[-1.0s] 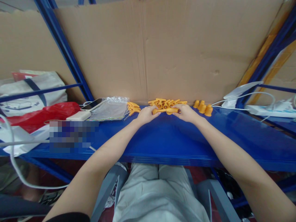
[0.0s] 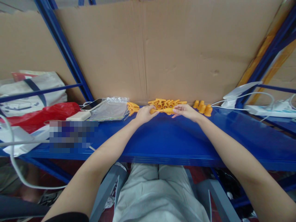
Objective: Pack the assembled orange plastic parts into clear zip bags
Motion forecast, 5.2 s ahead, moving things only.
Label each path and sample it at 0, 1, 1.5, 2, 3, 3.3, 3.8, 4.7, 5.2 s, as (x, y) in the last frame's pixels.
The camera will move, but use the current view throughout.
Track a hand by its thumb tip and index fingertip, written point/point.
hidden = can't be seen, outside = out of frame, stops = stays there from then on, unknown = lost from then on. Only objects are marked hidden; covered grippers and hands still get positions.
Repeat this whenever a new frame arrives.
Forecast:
orange T-handle corkscrew: (155, 111) (156, 110) (155, 110) (155, 109) (156, 110) (155, 110) (155, 111) (167, 90) (164, 95)
orange plastic corkscrew sleeve: (169, 110) (170, 110) (169, 109) (168, 109) (170, 110) (169, 109) (167, 110) (179, 94) (170, 100)
left hand: (158, 112)/(155, 109) (160, 111)/(156, 109) (159, 111)/(155, 109) (160, 111)/(154, 109) (161, 111)/(155, 109) (160, 111)/(154, 111) (159, 111)/(154, 109) (145, 107)/(146, 102) (138, 114)/(141, 110)
right hand: (170, 111)/(171, 110) (171, 101)/(174, 112) (169, 110)/(170, 109) (168, 105)/(170, 111) (170, 102)/(173, 113) (168, 110)/(169, 109) (168, 109)/(169, 112) (176, 91)/(179, 96) (161, 103)/(161, 101)

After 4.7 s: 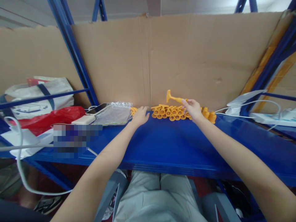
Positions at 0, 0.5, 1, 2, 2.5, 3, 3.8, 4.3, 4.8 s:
orange T-handle corkscrew: (170, 96) (168, 101) (165, 105) stops
orange plastic corkscrew sleeve: (182, 101) (173, 106) (165, 110) stops
orange T-handle corkscrew: hidden hidden (139, 116) (141, 120) (145, 122) (145, 124) (146, 123) (148, 115) (149, 112)
orange plastic corkscrew sleeve: (212, 118) (212, 118) (212, 118) (212, 118) (211, 117) (210, 117) (209, 115) (200, 115) (190, 115)
left hand: (148, 113)/(149, 108) (141, 119)/(144, 115) (140, 119)/(144, 115) (143, 119)/(144, 119) (146, 118)/(146, 117) (139, 124)/(146, 123) (141, 123)/(145, 123) (144, 116)/(146, 114) (150, 112)/(150, 109)
right hand: (179, 98)/(183, 102) (165, 109)/(164, 106) (167, 110)/(169, 108) unknown

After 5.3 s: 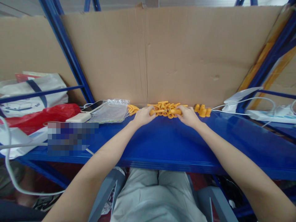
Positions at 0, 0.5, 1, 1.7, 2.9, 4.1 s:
orange plastic corkscrew sleeve: (176, 112) (178, 111) (173, 114) (171, 116) stops
left hand: (154, 114)/(154, 110) (154, 114)/(154, 110) (157, 116)/(157, 112) (160, 117)/(157, 115) stops
right hand: (177, 114)/(175, 110) (178, 112)/(177, 109) (171, 116)/(168, 113) (170, 119)/(169, 113) (171, 118)/(171, 113) (170, 112)/(169, 115)

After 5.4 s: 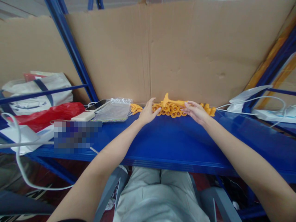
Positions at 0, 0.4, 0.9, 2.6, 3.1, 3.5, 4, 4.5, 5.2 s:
orange T-handle corkscrew: (167, 101) (181, 94) (181, 102) stops
orange plastic corkscrew sleeve: (181, 104) (191, 97) (185, 106) (182, 108) (182, 108) (182, 108) (182, 108) hidden hidden
orange T-handle corkscrew: hidden hidden (140, 111) (142, 117) (143, 106) (145, 104) (156, 113) stops
orange plastic corkscrew sleeve: hidden hidden hidden (206, 113) (204, 110) (202, 108) (200, 106) (177, 113) (178, 112)
left hand: (159, 110)/(156, 100) (140, 116)/(143, 111) (136, 114)/(140, 112) (144, 113)/(141, 116) (143, 107)/(143, 109) (144, 105)/(146, 105) (156, 113)/(159, 113) (159, 116)/(162, 115) (157, 115)/(160, 116)
right hand: (181, 103)/(184, 103) (188, 100)/(188, 94) (186, 109)/(183, 104) (206, 111)/(206, 109) unknown

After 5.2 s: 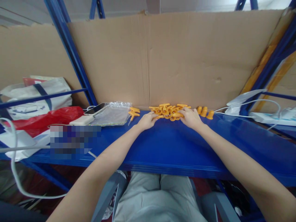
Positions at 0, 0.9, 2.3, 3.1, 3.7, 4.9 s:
orange plastic corkscrew sleeve: (177, 115) (171, 118) (171, 120) (171, 120) (172, 121) (171, 119)
right hand: (179, 116)/(176, 113) (174, 121)/(171, 115) (173, 120)/(173, 119) (173, 119)/(173, 118) (173, 120)/(175, 122) (171, 115)/(171, 121)

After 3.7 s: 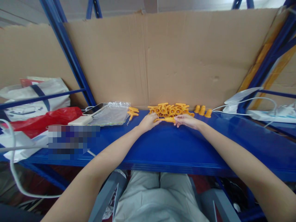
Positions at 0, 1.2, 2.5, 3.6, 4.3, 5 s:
orange T-handle corkscrew: (157, 120) (157, 119) (158, 119) (159, 120) (158, 120) (176, 97)
orange plastic corkscrew sleeve: (171, 120) (169, 118) (170, 117) (170, 119) (169, 119) (183, 99)
left hand: (160, 120)/(158, 121) (160, 119)/(157, 120) (161, 120)/(158, 121) (162, 121)/(159, 122) (161, 120)/(158, 121) (137, 117)/(140, 114)
right hand: (171, 119)/(173, 121) (169, 114)/(170, 120) (170, 118)/(173, 118) (170, 115)/(174, 123) (169, 113)/(172, 122) (180, 102)/(181, 98)

